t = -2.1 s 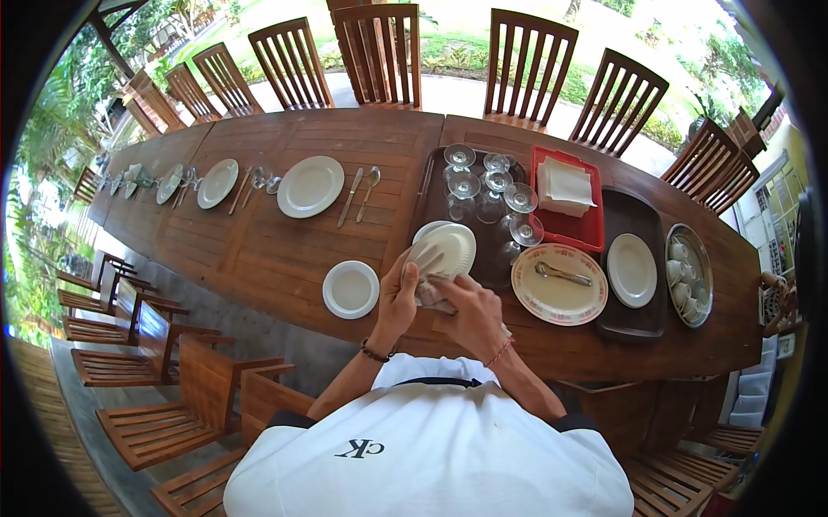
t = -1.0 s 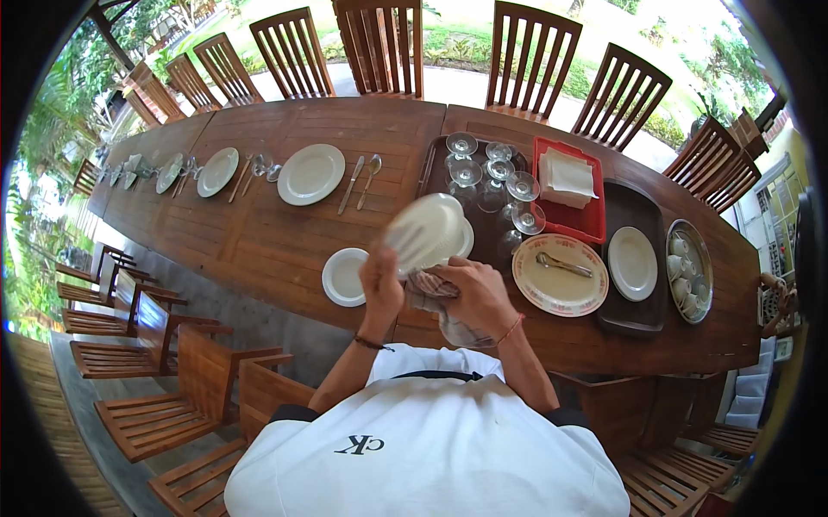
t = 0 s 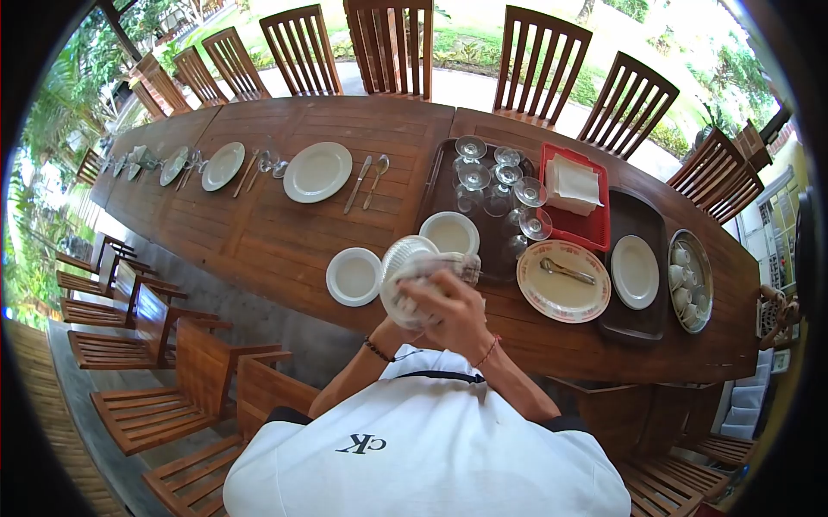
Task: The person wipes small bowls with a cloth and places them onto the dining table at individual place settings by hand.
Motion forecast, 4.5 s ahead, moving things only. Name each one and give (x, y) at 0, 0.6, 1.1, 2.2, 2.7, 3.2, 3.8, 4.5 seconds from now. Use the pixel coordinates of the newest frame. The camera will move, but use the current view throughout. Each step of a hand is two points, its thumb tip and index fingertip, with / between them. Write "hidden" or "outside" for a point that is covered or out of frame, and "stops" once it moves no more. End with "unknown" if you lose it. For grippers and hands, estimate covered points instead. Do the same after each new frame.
checked cloth: (433, 282) (490, 308) (499, 309) (512, 315) (512, 315) (508, 305) (455, 281) (493, 271)
small white bowl: (409, 275) (337, 274) (347, 278) (356, 276) stops
small white bowl: (450, 237) (450, 237) (450, 237) (450, 237) (459, 238) (490, 230) (512, 256) (458, 254)
left hand: (412, 292)/(442, 290) (313, 271)/(309, 263) (326, 272)/(318, 265) (429, 233)/(418, 228) (433, 221)/(425, 221) (445, 225)/(436, 231) (441, 248)/(447, 228) (397, 242)/(399, 223)
right hand: (420, 318)/(402, 293) (490, 292)/(493, 273) (501, 294)/(506, 275) (513, 303)/(520, 283) (513, 305)/(519, 284) (514, 288)/(527, 272) (457, 298)/(453, 275) (501, 273)/(504, 251)

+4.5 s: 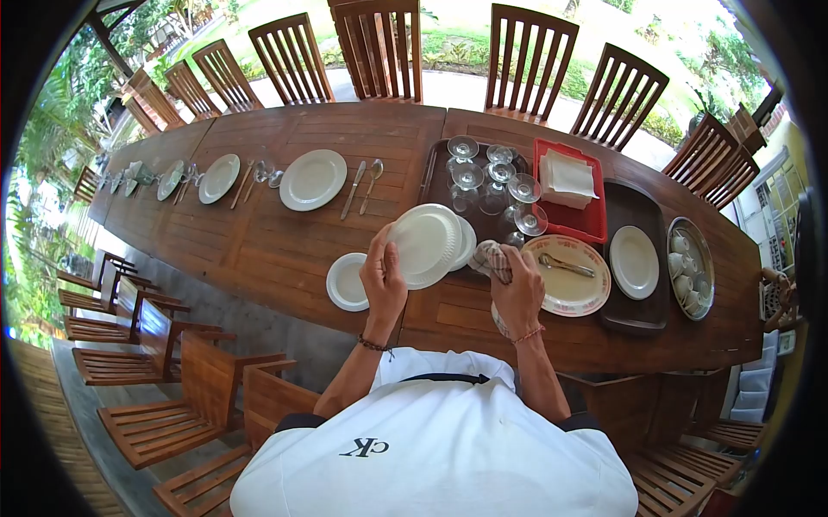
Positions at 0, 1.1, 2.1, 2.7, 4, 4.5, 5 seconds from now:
checked cloth: (490, 269) (485, 256) (478, 276) (481, 280) (451, 280) (487, 285) (469, 292)
small white bowl: (424, 246) (469, 233) (457, 262) (429, 243) (424, 296) (344, 281) (352, 280)
left hand: (393, 244)/(394, 226) (447, 261)/(453, 243) (437, 271)/(440, 253) (395, 247)/(395, 233) (437, 293)/(437, 275) (323, 279)/(321, 279) (335, 281)/(324, 273)
right hand: (498, 270)/(500, 248) (477, 265)/(470, 242) (478, 262)/(485, 236) (485, 274)/(485, 255) (446, 292)/(448, 271) (490, 295)/(495, 270) (459, 313)/(471, 286)

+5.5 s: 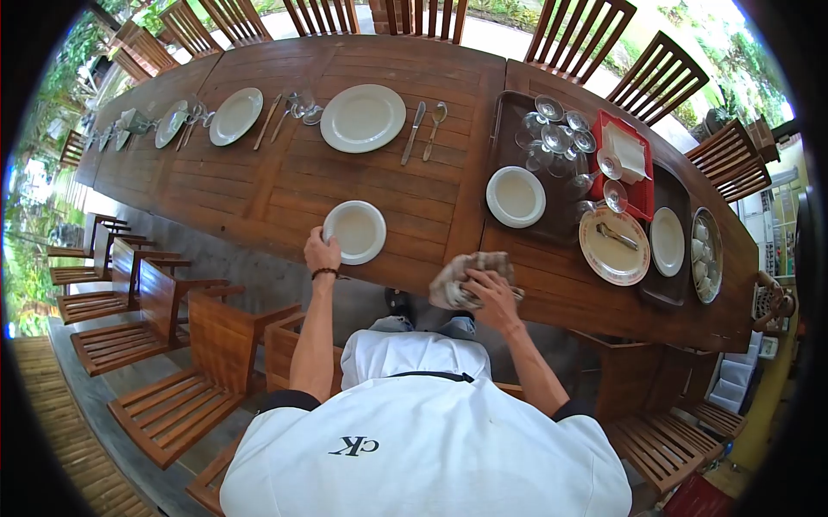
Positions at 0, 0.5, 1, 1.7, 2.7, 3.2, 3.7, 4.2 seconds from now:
checked cloth: (466, 279) (454, 200) (422, 189) (563, 299) (549, 274) (559, 288) stops
small white bowl: (354, 231) (330, 233) (325, 234) (327, 234) (401, 250) (411, 253) (428, 253) (402, 237)
left hand: (331, 237)/(323, 228) (308, 240)/(300, 232) (304, 244)/(296, 238) (305, 243)/(299, 237) (381, 259)/(368, 240) (393, 267)/(378, 253) (402, 261)/(390, 245) (377, 243)/(368, 231)
right hand: (478, 303)/(467, 288) (451, 225)/(457, 202) (405, 210)/(409, 184) (551, 308)/(571, 298) (533, 284)/(543, 268) (549, 308)/(551, 290) (519, 282)/(536, 256) (429, 244)/(435, 225)

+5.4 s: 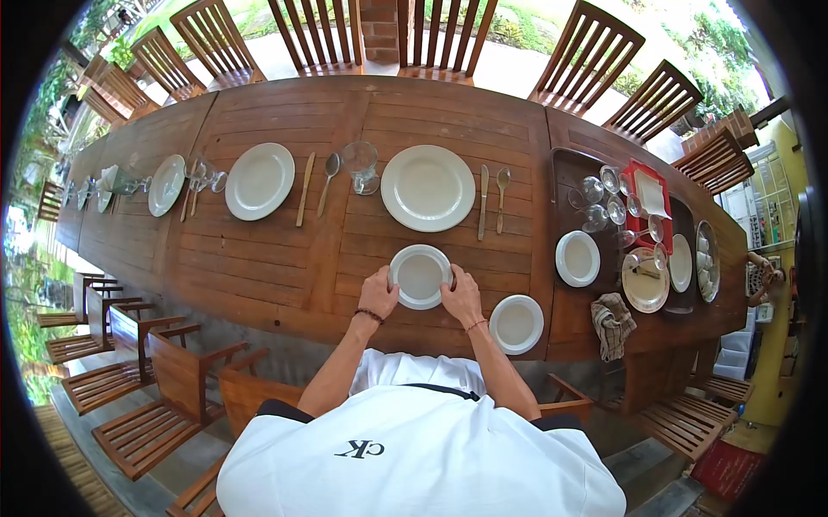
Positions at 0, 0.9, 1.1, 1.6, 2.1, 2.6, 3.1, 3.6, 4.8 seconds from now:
small white bowl: (516, 324) (513, 322) (511, 321) (494, 321) (492, 323) (492, 322) (495, 325) (487, 332) (327, 348)
left hand: (397, 285)/(391, 273) (489, 333)/(479, 316) (499, 334)/(489, 325) (485, 339)/(469, 329) (486, 344)/(462, 325) (487, 343)/(469, 329) (499, 352)/(479, 330) (468, 343)/(459, 330) (302, 361)/(295, 352)
right hand: (443, 284)/(453, 265) (537, 326)/(546, 310) (535, 326)/(543, 311) (516, 328)/(523, 307) (511, 333)/(520, 308) (514, 328)/(521, 311) (517, 331)/(525, 316) (519, 332)/(522, 321) (353, 350)/(345, 334)

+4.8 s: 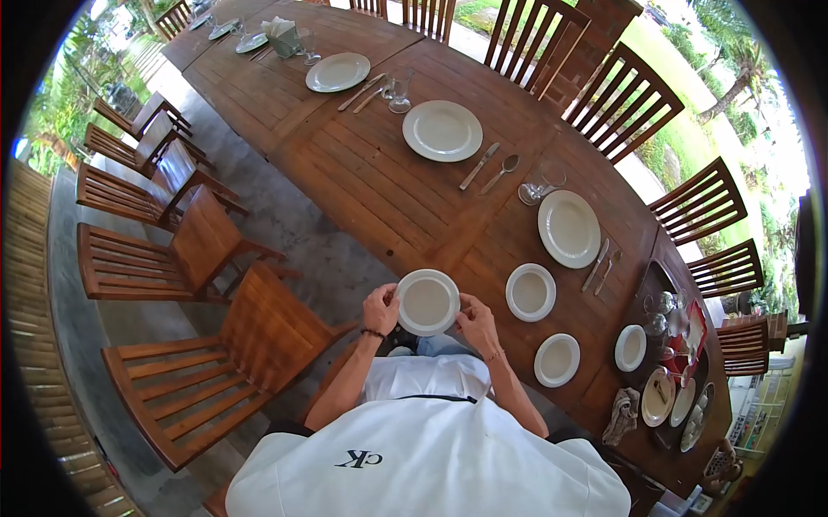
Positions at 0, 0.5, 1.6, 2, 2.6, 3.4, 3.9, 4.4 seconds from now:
small white bowl: (426, 302) (433, 253) (390, 176) stops
left hand: (397, 299)/(395, 288) (405, 249)/(402, 239) (371, 160)/(377, 152) (373, 159)/(376, 149) (416, 182)/(426, 174) (529, 346)/(536, 336) (548, 352)/(549, 339) (557, 357)/(552, 338)
right hand: (458, 315)/(457, 299) (465, 262)/(465, 254) (408, 193)/(415, 193) (406, 194)/(419, 191) (436, 255)/(443, 251) (521, 388)/(524, 384) (562, 380)/(571, 381) (572, 371)/(577, 367)

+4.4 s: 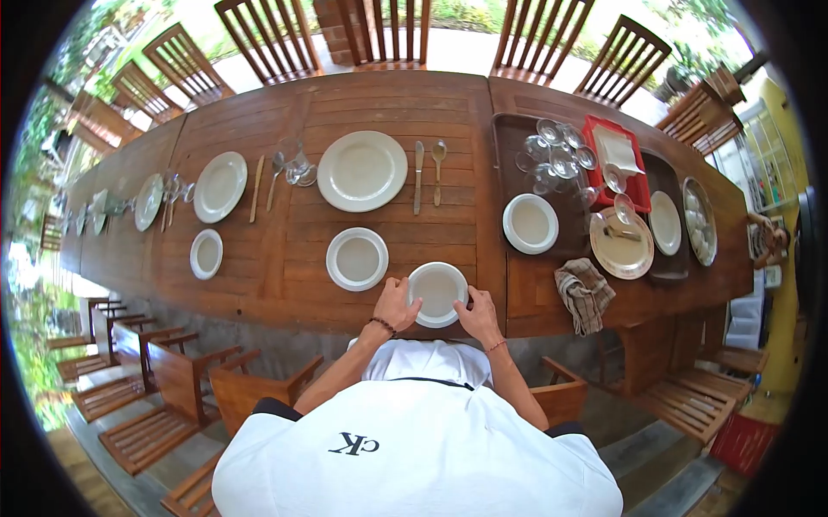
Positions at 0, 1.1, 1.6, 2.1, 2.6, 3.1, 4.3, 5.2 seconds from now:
small white bowl: (437, 293) (388, 302) (286, 335) (223, 369) (190, 338) (154, 293) (137, 254) (138, 255)
left hand: (421, 302)/(407, 285) (365, 316)/(352, 301) (265, 349)/(258, 343) (213, 384)/(207, 381) (182, 355)/(177, 351) (145, 303)/(143, 300) (130, 254)/(131, 247) (126, 253)/(125, 244)
right hand: (456, 302)/(467, 290) (417, 291)/(417, 280) (302, 317)/(301, 308) (226, 354)/(224, 347) (194, 319)/(192, 315) (161, 282)/(162, 276) (141, 261)/(148, 254) (144, 275)/(152, 267)

